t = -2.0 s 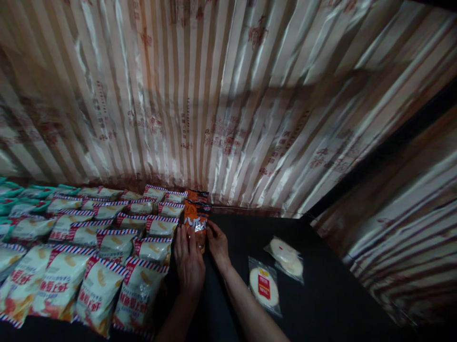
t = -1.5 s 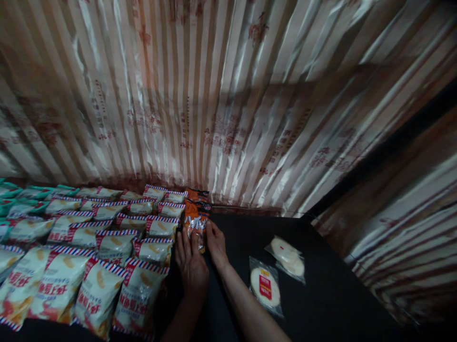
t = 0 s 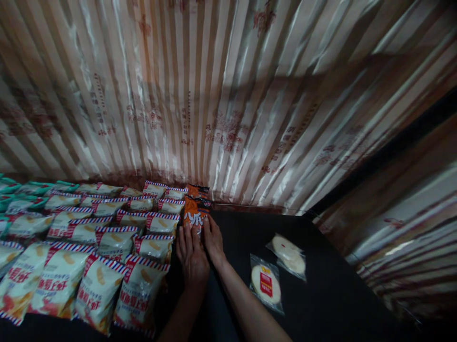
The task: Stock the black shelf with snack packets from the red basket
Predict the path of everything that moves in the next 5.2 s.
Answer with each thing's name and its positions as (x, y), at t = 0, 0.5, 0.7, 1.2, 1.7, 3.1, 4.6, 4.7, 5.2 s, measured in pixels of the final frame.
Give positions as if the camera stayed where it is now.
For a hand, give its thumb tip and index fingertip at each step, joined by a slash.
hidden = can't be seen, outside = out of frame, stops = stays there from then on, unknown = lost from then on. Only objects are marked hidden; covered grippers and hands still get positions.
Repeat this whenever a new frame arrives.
left hand: (198, 244)/(195, 227) (198, 244)/(195, 227) (200, 244)/(196, 226) (220, 283)/(225, 263) outside outside outside outside outside
right hand: (206, 219)/(204, 215) (205, 221)/(205, 216) (210, 226)/(211, 220) (224, 268)/(219, 253) outside outside stops

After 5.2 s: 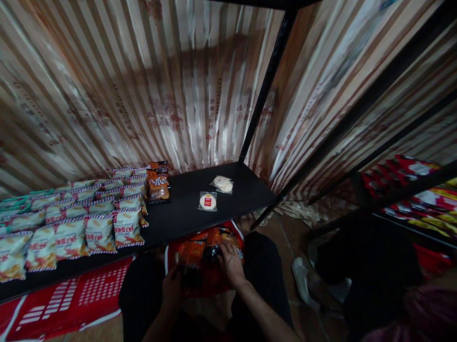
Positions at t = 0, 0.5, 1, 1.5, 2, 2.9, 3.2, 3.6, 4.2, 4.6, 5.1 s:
orange snack packet: (191, 260) (199, 266) (195, 249) (196, 249) (195, 246) (191, 241) (192, 239) (186, 240) (187, 252) (186, 252) (189, 247)
left hand: (179, 271)/(181, 265) (181, 287)/(181, 279) (180, 266)/(179, 259) (181, 265)/(180, 256) (176, 258)/(171, 251) (190, 257)/(187, 250) (186, 252)/(183, 248) (177, 250)/(173, 246) (172, 253)/(171, 248) (172, 251)/(168, 243) (173, 239)/(166, 239)
right hand: (223, 257)/(218, 243) (220, 253)/(216, 245) (213, 240)/(204, 239) (205, 241)/(201, 242) (205, 239)/(204, 240) (201, 239)/(201, 241) (197, 242)/(199, 246) (199, 244)/(197, 246) (209, 244)/(204, 244) (205, 249)/(198, 247) (203, 247)/(196, 244)

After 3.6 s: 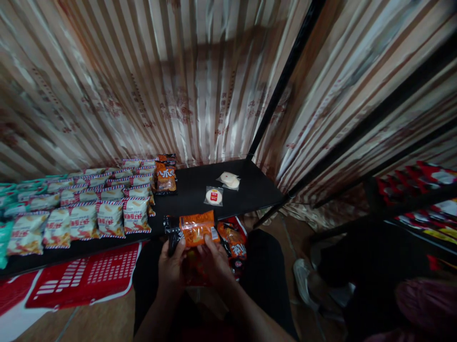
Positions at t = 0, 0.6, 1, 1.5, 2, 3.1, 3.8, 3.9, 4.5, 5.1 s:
orange snack packet: (193, 231) (193, 242) (192, 242) (196, 238) (198, 236) (186, 231) (180, 230) (178, 230) (177, 233) (184, 214)
left hand: (184, 239)/(179, 236) (180, 241)/(177, 237) (179, 240)/(175, 233) (180, 229)/(173, 229) (180, 225)/(171, 229) (179, 223)/(185, 223) (180, 223)/(177, 221) (177, 222)/(175, 221) (175, 223)/(176, 220) (178, 225)/(175, 217)
right hand: (205, 235)/(202, 237) (215, 236)/(209, 236) (211, 240)/(204, 238) (210, 238)/(202, 235) (209, 237)/(204, 234) (194, 249)/(194, 229) (187, 264)/(184, 240) (182, 274)/(181, 244) (191, 241)/(190, 227) (185, 227)/(188, 220)

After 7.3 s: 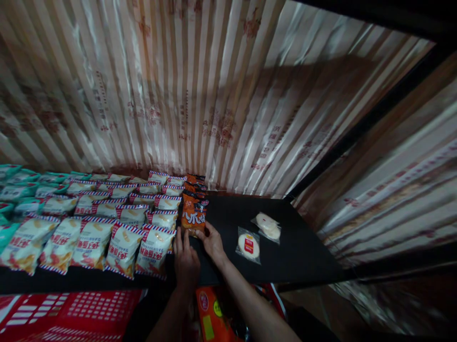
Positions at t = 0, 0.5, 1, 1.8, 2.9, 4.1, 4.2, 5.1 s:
left hand: (190, 247)/(188, 230) (190, 244)/(189, 228) (190, 243)/(189, 226) (192, 242)/(189, 226) (192, 241)/(191, 224) (192, 242)/(191, 223) (192, 242)/(191, 223) (200, 261)/(207, 246)
right hand: (196, 231)/(198, 220) (198, 231)/(199, 219) (197, 229)/(199, 218) (204, 207)/(202, 204) (201, 207)/(199, 205) (198, 223)/(201, 217) (197, 224)/(200, 217) (226, 269)/(222, 257)

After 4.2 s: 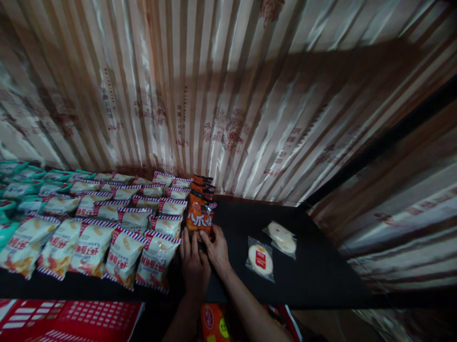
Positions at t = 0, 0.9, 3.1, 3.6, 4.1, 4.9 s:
left hand: (197, 251)/(196, 231) (206, 275)/(213, 258) outside outside outside outside
right hand: (203, 232)/(205, 224) (235, 288)/(231, 272) outside outside outside outside

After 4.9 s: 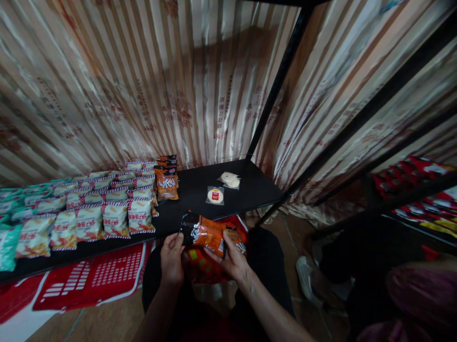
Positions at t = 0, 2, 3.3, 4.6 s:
orange snack packet: (206, 234) (195, 235) (193, 226) (178, 234)
left hand: (184, 233)/(180, 235) (176, 225)/(171, 236) (180, 221)/(183, 222) (177, 228)/(176, 224)
right hand: (222, 232)/(219, 230) (209, 236)/(200, 234) (200, 242)/(202, 228) (194, 239)/(194, 228)

